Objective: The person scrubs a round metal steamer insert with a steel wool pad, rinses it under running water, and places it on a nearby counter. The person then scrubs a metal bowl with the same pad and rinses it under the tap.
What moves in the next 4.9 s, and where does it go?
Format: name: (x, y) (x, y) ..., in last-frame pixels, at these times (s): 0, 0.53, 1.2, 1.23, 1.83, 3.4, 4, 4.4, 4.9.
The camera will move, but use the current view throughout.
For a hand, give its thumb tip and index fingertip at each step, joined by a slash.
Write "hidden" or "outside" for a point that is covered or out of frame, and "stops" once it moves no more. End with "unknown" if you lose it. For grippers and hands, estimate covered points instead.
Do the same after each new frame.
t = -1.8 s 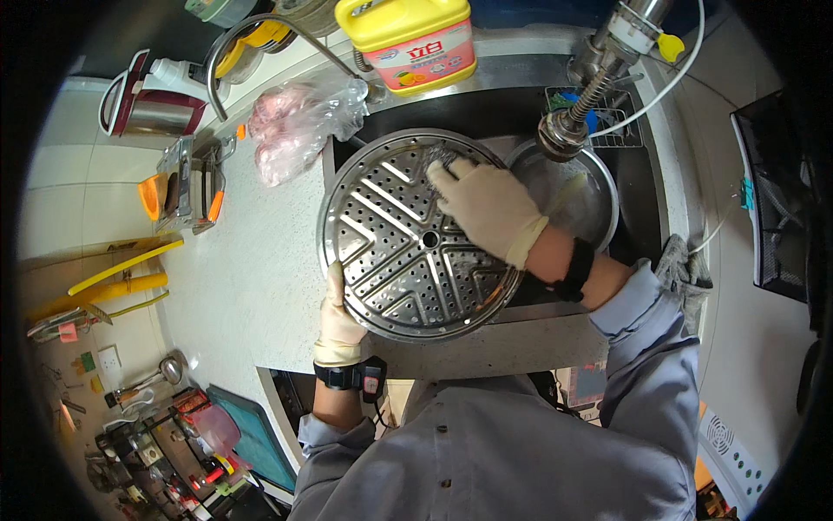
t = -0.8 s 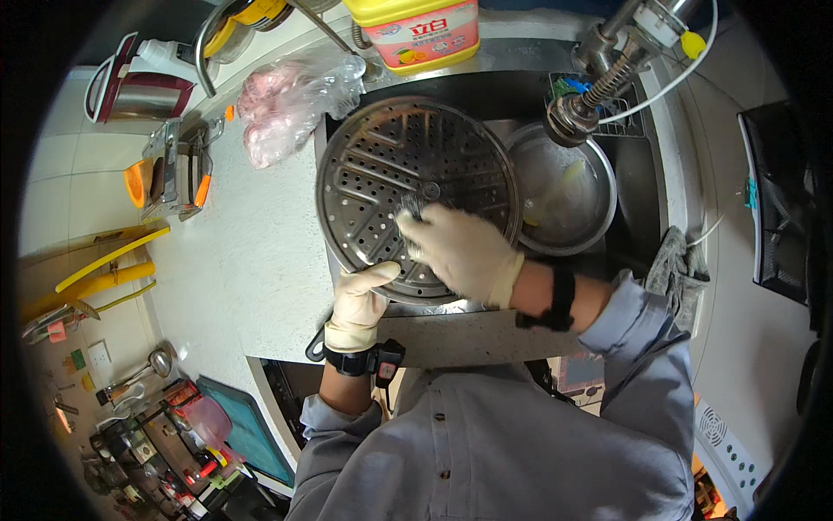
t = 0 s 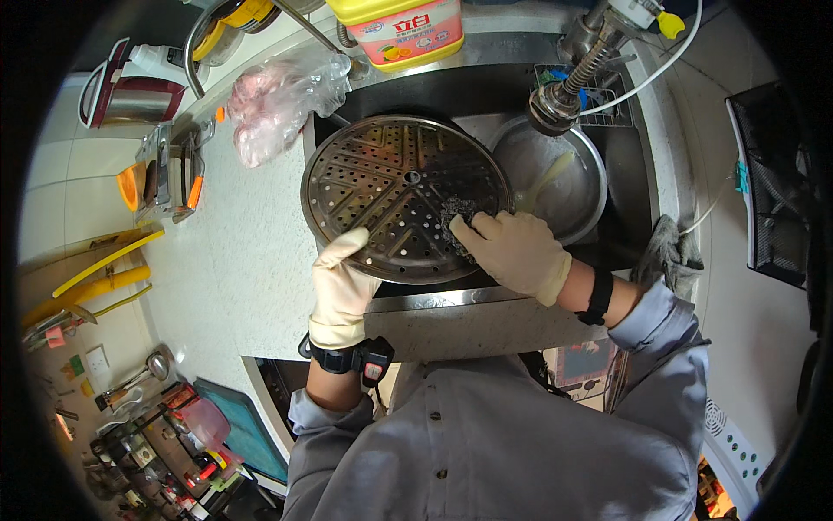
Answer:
round perforated metal steamer insert: (409, 198) (442, 170) (402, 206) (404, 207) (412, 200) (420, 204) (435, 193) (436, 200) (430, 200)
steel wool pad: (458, 216) (540, 222) hidden hidden hidden hidden (395, 194) (399, 145) (419, 107)
left hand: (350, 237)/(364, 210) (386, 226)/(392, 219) (388, 273)/(393, 257) (392, 273)/(395, 257) (416, 267)/(411, 236) (400, 277)/(409, 269) (427, 257)/(424, 222) (428, 264)/(424, 227) (419, 277)/(412, 227)
right hand: (483, 253)/(463, 226) (508, 179)/(509, 167) (528, 160)/(537, 140) (527, 167)/(533, 149) (532, 185)/(522, 163) (533, 199)/(521, 175) (407, 225)/(387, 193) (395, 168)/(389, 143) (415, 129)/(415, 111)

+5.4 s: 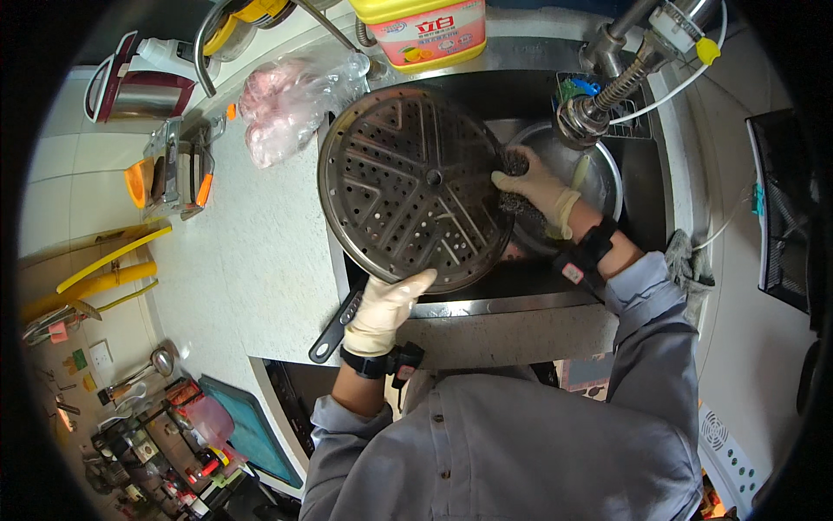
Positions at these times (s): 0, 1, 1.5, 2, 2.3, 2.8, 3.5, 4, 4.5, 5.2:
round perforated metal steamer insert: (418, 189) (411, 185) (425, 179) (424, 190) (419, 205) (427, 209) (442, 217) (440, 219) (407, 201) (428, 225)
steel wool pad: (515, 182) (516, 192) (450, 215) (490, 184) (488, 181) (483, 177) (442, 128) (448, 126) (526, 186) (508, 179)
left hand: (421, 273)/(414, 236) (424, 236)/(422, 215) (448, 250)/(446, 237) (407, 257)/(406, 263) (389, 282)/(392, 276) (410, 278)/(408, 249) (419, 297)/(410, 254) (421, 305)/(412, 258) (391, 309)/(385, 258) (393, 295)/(392, 296)
right hand: (494, 177)/(510, 150) (513, 197)/(509, 168) (462, 244)/(448, 214) (490, 192)/(484, 161) (538, 193)/(533, 171) (488, 204)/(482, 168) (429, 152)/(432, 129) (439, 140)/(441, 114) (501, 163)/(498, 159) (545, 207)/(536, 184)

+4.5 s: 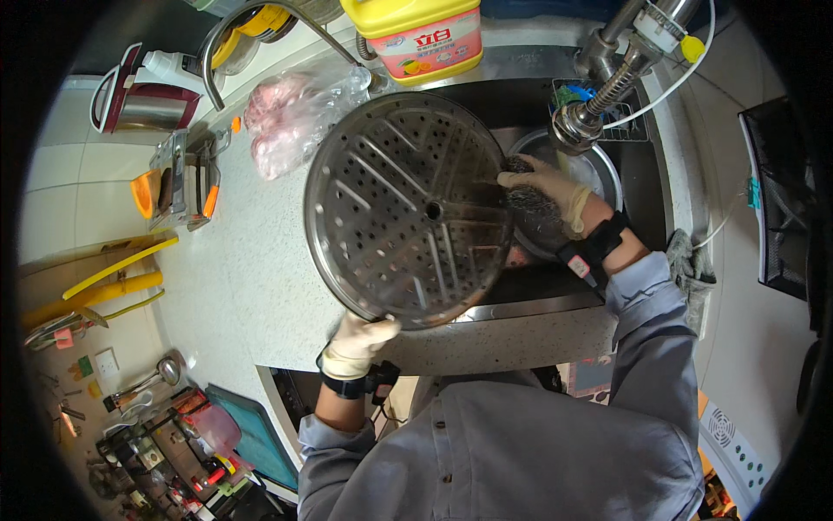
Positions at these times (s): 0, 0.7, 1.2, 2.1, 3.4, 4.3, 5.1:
round perforated metal steamer insert: (410, 210) (431, 233) (431, 223) (444, 223) (422, 219) (443, 209) (418, 211)
steel wool pad: (526, 193) (508, 186) (496, 182) (419, 170) hidden (390, 166) (455, 132)
left hand: (397, 315)/(390, 266) (399, 302)/(398, 303) (420, 296)/(413, 262) (443, 302)/(435, 260) (411, 287)/(404, 254) (426, 283)/(417, 244) (381, 292)/(379, 280)
right hand: (500, 170)/(499, 167) (547, 213)/(537, 191) (503, 201)/(493, 164) (436, 199)/(411, 174) (553, 217)/(544, 189) (398, 212)/(380, 175) (451, 165)/(443, 131)

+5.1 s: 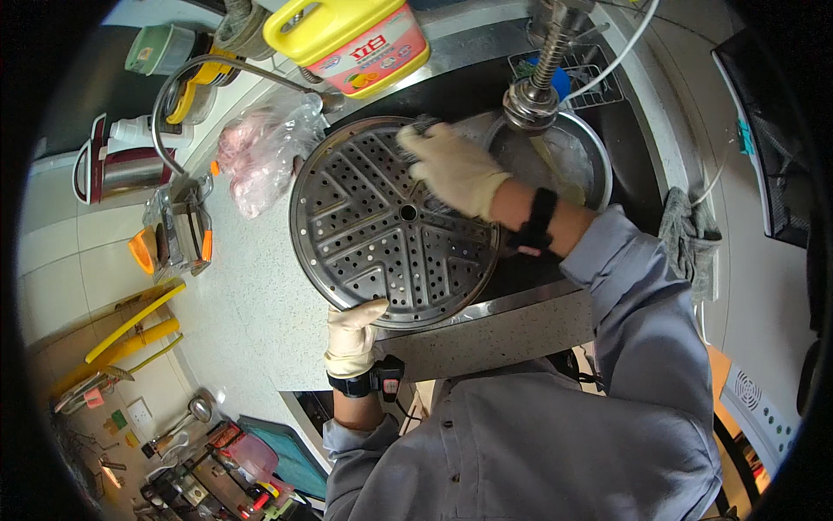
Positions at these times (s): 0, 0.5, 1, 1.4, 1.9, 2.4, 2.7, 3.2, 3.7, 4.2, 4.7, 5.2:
round perforated metal steamer insert: (397, 221) (373, 221) (370, 220) (370, 218) (368, 217) (372, 221) (370, 217) (369, 214) (372, 214) (387, 208) (415, 219) (395, 229)
steel wool pad: (418, 134) (514, 205) (510, 211) (506, 211) (499, 200) (494, 184) (469, 184) (428, 238) (453, 211) (406, 273) (364, 265) (433, 268)
left hand: (376, 307)/(372, 295) (343, 311)/(328, 282) (338, 306)/(322, 276) (331, 295)/(315, 271) (331, 295)/(322, 269) (352, 310)/(355, 280) (372, 302)/(374, 272) (379, 292)/(383, 281) (399, 310)/(395, 316) (401, 306)/(410, 319) (421, 324)/(423, 301) (396, 306)/(399, 282)
right hand: (421, 169)/(407, 136) (478, 189)/(479, 165) (475, 201)/(468, 181) (470, 195)/(466, 171) (465, 179)/(459, 159) (472, 159)/(465, 143) (458, 186)/(463, 156) (435, 257)/(434, 241) (444, 222)/(438, 202) (428, 296)/(419, 284) (395, 296)/(368, 278) (454, 290)/(437, 279)

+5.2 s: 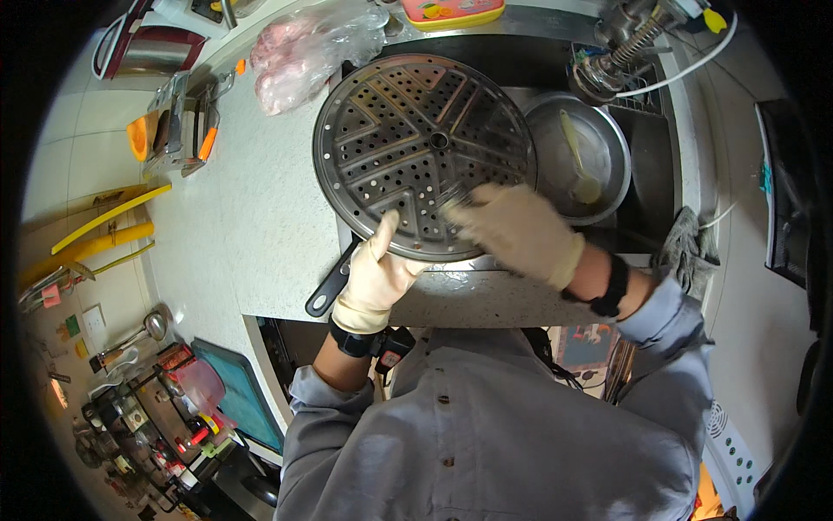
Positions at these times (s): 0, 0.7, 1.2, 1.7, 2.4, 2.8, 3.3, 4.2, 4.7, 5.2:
round perforated metal steamer insert: (426, 155) (430, 177) (389, 170) (404, 157) (483, 164) (496, 163) (484, 164) (514, 161) (527, 157) (544, 134)
steel wool pad: (456, 203) (543, 124) (540, 145) (538, 159) (498, 135) (559, 147) hidden hidden hidden hidden
left hand: (405, 233)/(412, 212) (347, 223)/(367, 205) (299, 231)/(331, 211) (350, 223)/(361, 208) (449, 215)/(458, 174) (462, 204)/(459, 157) (422, 195)/(422, 167) (435, 175)/(443, 159) (444, 168)/(452, 155) (466, 149)/(471, 139)
right hand: (471, 230)/(456, 216) (539, 131)/(533, 113) (542, 152)/(543, 126) (539, 166)/(534, 145) (498, 161)/(493, 126) (558, 138)/(555, 121) (641, 77)/(647, 61) (654, 52)/(658, 49) (607, 119)/(598, 115) (624, 97)/(615, 84)

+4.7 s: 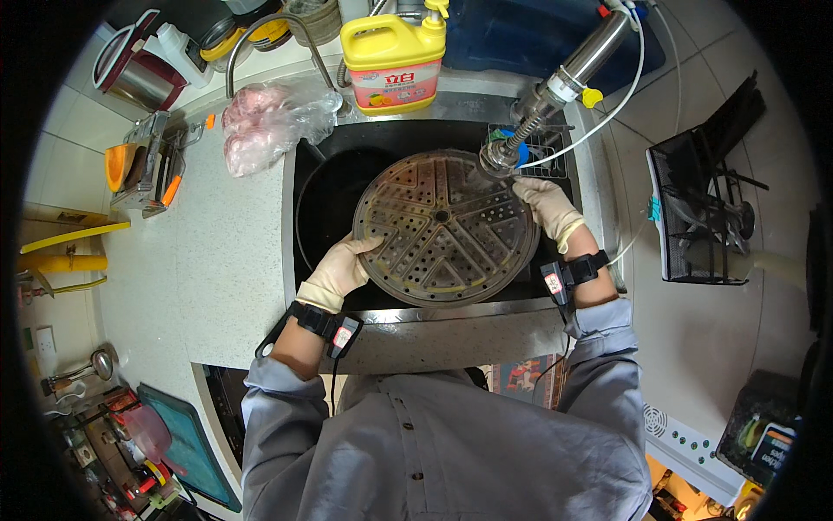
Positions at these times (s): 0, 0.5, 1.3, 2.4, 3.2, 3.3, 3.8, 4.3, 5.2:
round perforated metal steamer insert: (445, 225) (459, 205) (452, 230) (449, 189) (402, 182) (408, 182) (481, 202) (483, 225) (458, 210)
left hand: (375, 236)/(383, 225) (394, 220)/(399, 211) (365, 232)/(369, 224) (377, 222)/(378, 203) (316, 200)/(321, 184) (322, 200)/(327, 184) (405, 223)/(410, 207) (403, 231)/(413, 223) (390, 208)/(396, 204)
right hand: (515, 187)/(508, 185) (528, 167)/(522, 157) (522, 191)/(518, 190) (520, 156)/(514, 151) (491, 180)/(489, 177) (495, 173)/(489, 170) (547, 168)/(544, 163) (546, 177)/(542, 173) (410, 253)/(415, 214)

